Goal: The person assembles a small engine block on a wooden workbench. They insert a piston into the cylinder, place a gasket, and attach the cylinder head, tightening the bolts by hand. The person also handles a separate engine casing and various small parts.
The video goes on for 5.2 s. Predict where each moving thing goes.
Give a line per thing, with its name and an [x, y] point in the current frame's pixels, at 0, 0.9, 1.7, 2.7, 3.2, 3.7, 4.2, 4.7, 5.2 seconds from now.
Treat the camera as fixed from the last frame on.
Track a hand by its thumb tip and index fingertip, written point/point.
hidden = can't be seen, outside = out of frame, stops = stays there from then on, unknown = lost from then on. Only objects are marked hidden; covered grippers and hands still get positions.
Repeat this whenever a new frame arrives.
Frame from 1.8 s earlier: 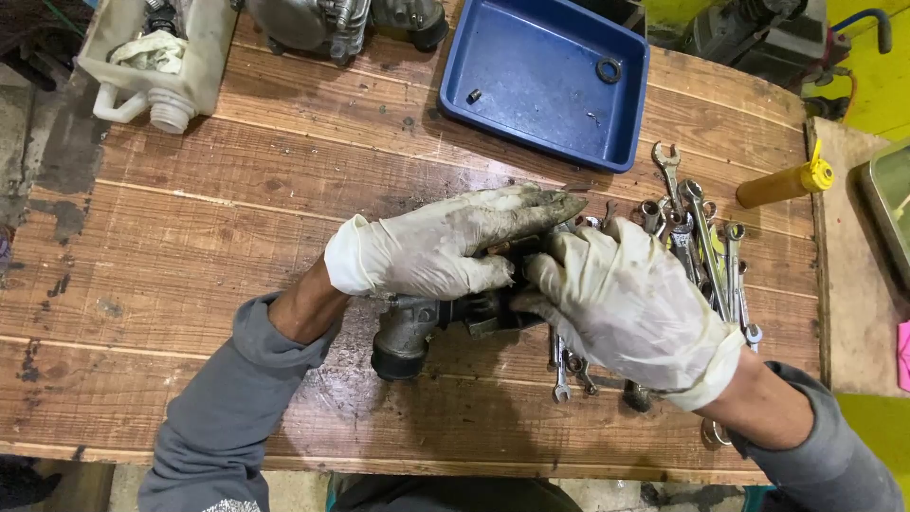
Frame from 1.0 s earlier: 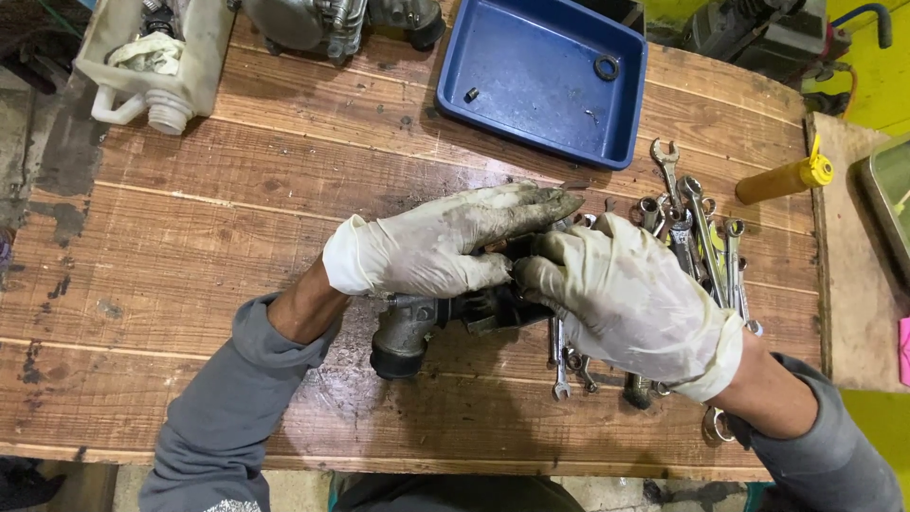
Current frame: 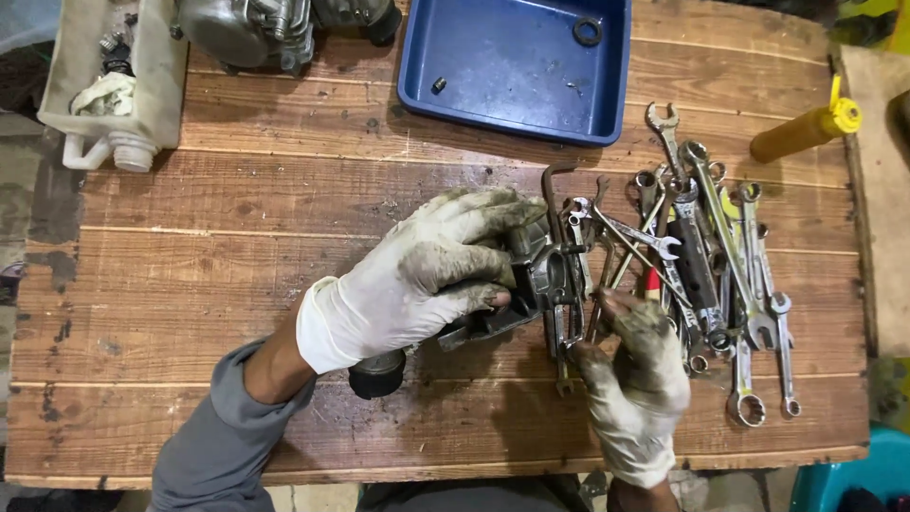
grey metal cylinder head with intake pipe: [486, 292] [511, 269] [528, 280] [521, 296] [492, 304] [497, 310] [473, 313] [454, 312] [451, 325]
dark tubular socket wrench: [694, 259] [694, 259] [694, 259] [693, 253] [733, 273] [648, 269] [590, 273] [507, 277] [508, 288]
left hand: [508, 298]/[518, 283] [518, 283]/[521, 282] [516, 280]/[535, 216] [505, 282]/[525, 230] [499, 280]/[530, 233] [498, 284]/[527, 234] [488, 280]/[524, 226] [472, 281]/[505, 229] [475, 315]/[520, 254]
right hand: [586, 348]/[664, 319] [575, 300]/[568, 284] [701, 334]/[713, 312] [691, 286]/[712, 265] [737, 287]/[726, 265] [666, 302]/[692, 201] [593, 286]/[654, 205] [496, 297]/[502, 234] [503, 311]/[495, 240]

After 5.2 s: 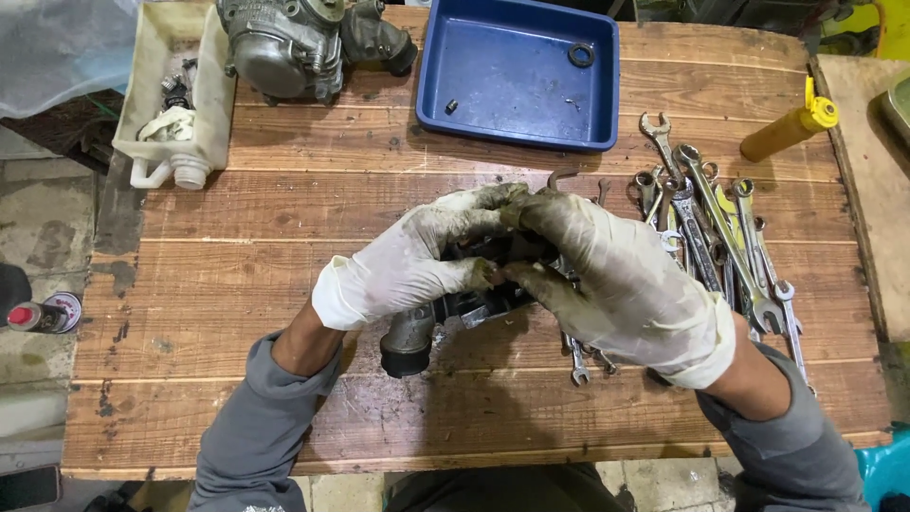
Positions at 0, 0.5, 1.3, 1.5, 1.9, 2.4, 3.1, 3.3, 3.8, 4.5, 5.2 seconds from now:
dark tubular socket wrench: [523, 246] [512, 255] [534, 236] [543, 238] [530, 245] [524, 243] [523, 240] stops
left hand: [497, 271]/[532, 223] [515, 284]/[545, 221] [528, 282]/[559, 229] [524, 277]/[549, 242] [523, 278]/[544, 233] [528, 283]/[538, 255] [532, 282]/[546, 243] [534, 284]/[557, 215] [527, 274]/[544, 200] [530, 274]/[540, 209] [523, 288]/[509, 181]
right hand: [520, 271]/[511, 201] [530, 266]/[497, 215] [528, 262]/[509, 195] [521, 266]/[530, 199] [521, 273]/[522, 204] [522, 261]/[489, 199] [519, 262]/[487, 201] [516, 250]/[498, 217] [521, 258]/[490, 204] [507, 246]/[505, 212] [492, 234]/[466, 238]

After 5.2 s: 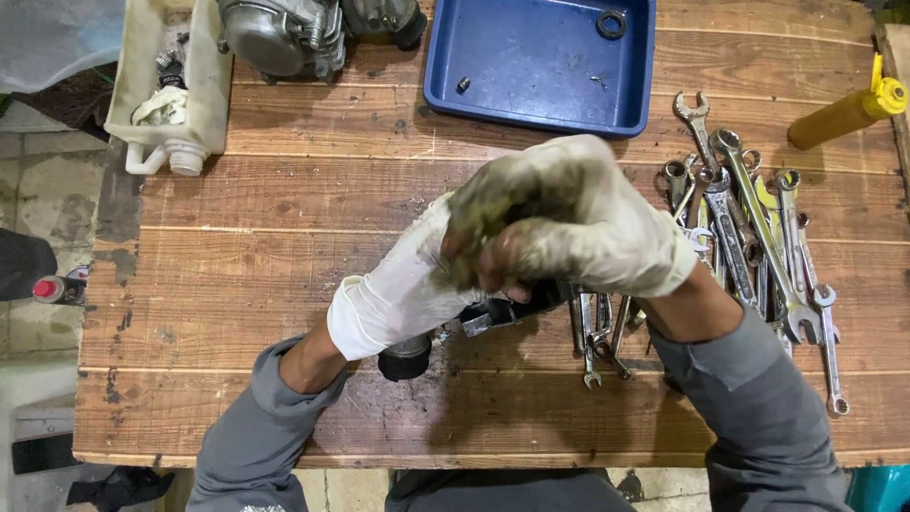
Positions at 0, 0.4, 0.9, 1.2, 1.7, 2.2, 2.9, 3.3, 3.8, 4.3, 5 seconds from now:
dark tubular socket wrench: [527, 261] [520, 267] [538, 278] hidden hidden hidden hidden hidden hidden hidden hidden
left hand: [532, 302]/[521, 180] [505, 289]/[505, 191] [522, 271]/[536, 195] [530, 274]/[529, 248] [517, 268]/[535, 210] [518, 286]/[531, 211] [544, 264]/[553, 202] [528, 268]/[530, 204] [529, 276]/[531, 233] [533, 277]/[534, 257] [496, 257]/[515, 225]
right hand: [492, 264]/[464, 262] [486, 349]/[485, 337] [527, 353]/[482, 326] [445, 245]/[434, 263] [466, 220]/[467, 246] [442, 265]/[463, 290] [509, 185]/[491, 205] [485, 210]/[472, 216] [480, 202]/[483, 246] [464, 192]/[455, 216] [425, 289]/[429, 299]

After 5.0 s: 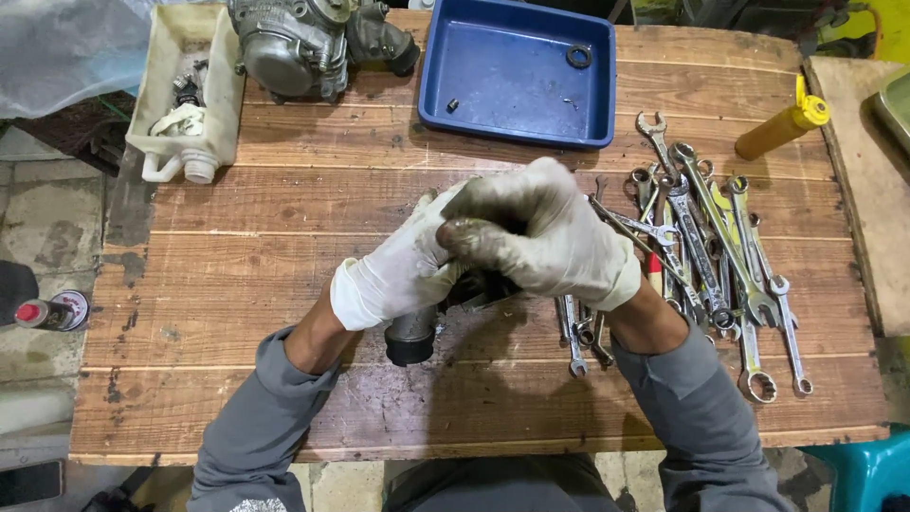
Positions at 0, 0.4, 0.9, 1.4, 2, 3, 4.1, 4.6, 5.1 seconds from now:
grey metal cylinder head with intake pipe: [476, 282] [477, 277] [481, 275] [496, 261] [491, 264] [487, 259] [495, 250] stops
dark tubular socket wrench: hidden hidden hidden [683, 181] [608, 217] hidden [613, 175] stops
left hand: [485, 245]/[500, 217] [471, 251]/[496, 222] [483, 244]/[515, 210] [470, 240]/[526, 212] [481, 240]/[520, 209] [502, 237]/[535, 206] [514, 230]/[549, 203] stops
right hand: [435, 227]/[436, 243] [450, 228]/[464, 236] [481, 134]/[508, 181] [691, 111]/[704, 78] [607, 180]/[598, 182] [620, 140]/[622, 130] [571, 251]/[567, 208] [568, 248]/[577, 197] [570, 252]/[583, 201]

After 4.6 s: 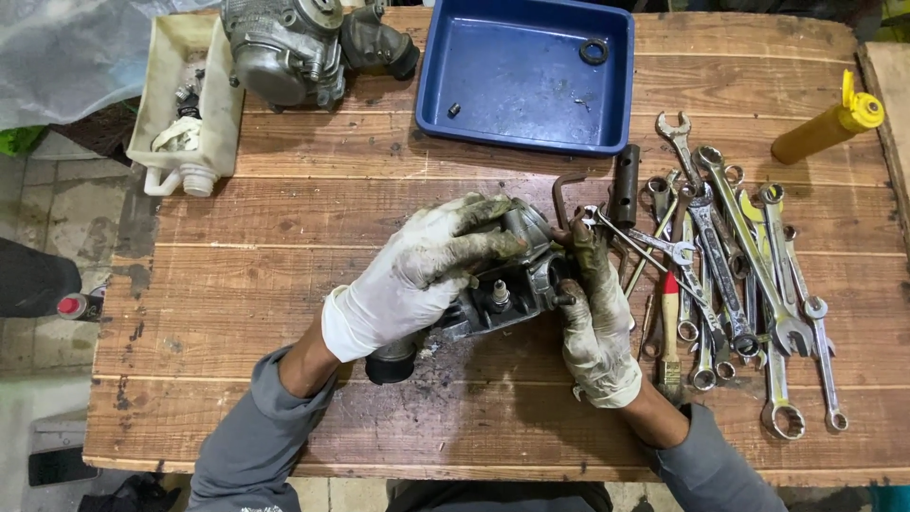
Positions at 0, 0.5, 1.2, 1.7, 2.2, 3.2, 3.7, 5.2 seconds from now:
grey metal cylinder head with intake pipe: [483, 284] [483, 283] [482, 285] [485, 281] [489, 281] [505, 277] [497, 278] [497, 268]

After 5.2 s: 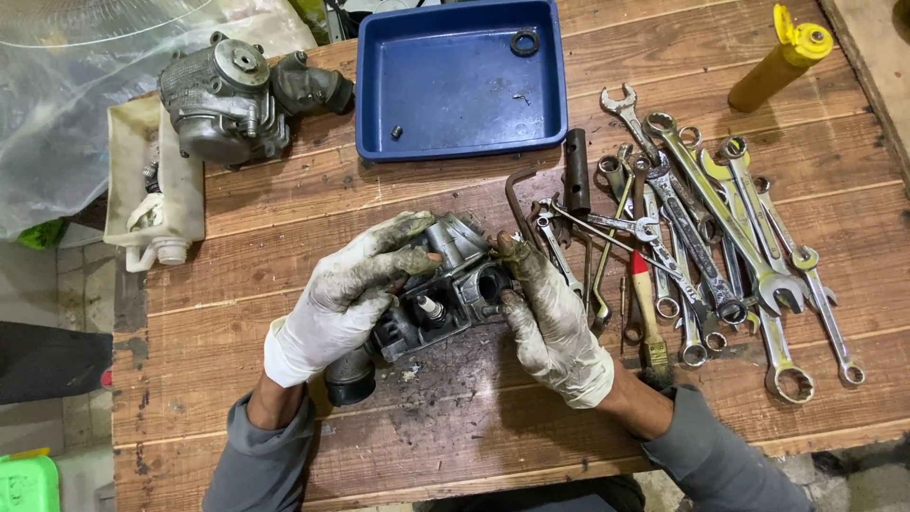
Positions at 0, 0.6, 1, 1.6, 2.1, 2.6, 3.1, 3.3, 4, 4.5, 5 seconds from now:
grey metal cylinder head with intake pipe: [424, 292] [420, 290] [419, 290] [397, 290] [388, 291] [358, 296] [373, 299] [373, 289] [366, 277] [371, 289] [379, 303]
white spark plug: [428, 306] [423, 304] [414, 306] [388, 303] [376, 307] hidden hidden hidden hidden hidden hidden
black ring gasket: [525, 43] [525, 43] [525, 43] [525, 43] [525, 43] [525, 43] [525, 43] [525, 43] [510, 59] [493, 78] [434, 307]
left hand: [405, 280]/[436, 254] [404, 275]/[429, 253] [397, 275]/[424, 256] [388, 263]/[400, 240] [352, 280]/[368, 225] [387, 321]/[380, 226] [419, 348]/[399, 253] [413, 355]/[401, 248] [409, 349]/[397, 249] [419, 364]/[402, 255] [427, 355]/[394, 258]
right hand: [500, 294]/[500, 240] [505, 296]/[504, 241] [497, 306]/[498, 257] [460, 330]/[476, 280] [437, 343]/[447, 292] [440, 362]/[440, 292] [525, 89]/[523, 60] [514, 70]/[514, 36] [539, 54]/[528, 43] [467, 82]/[482, 75] [437, 353]/[416, 296]

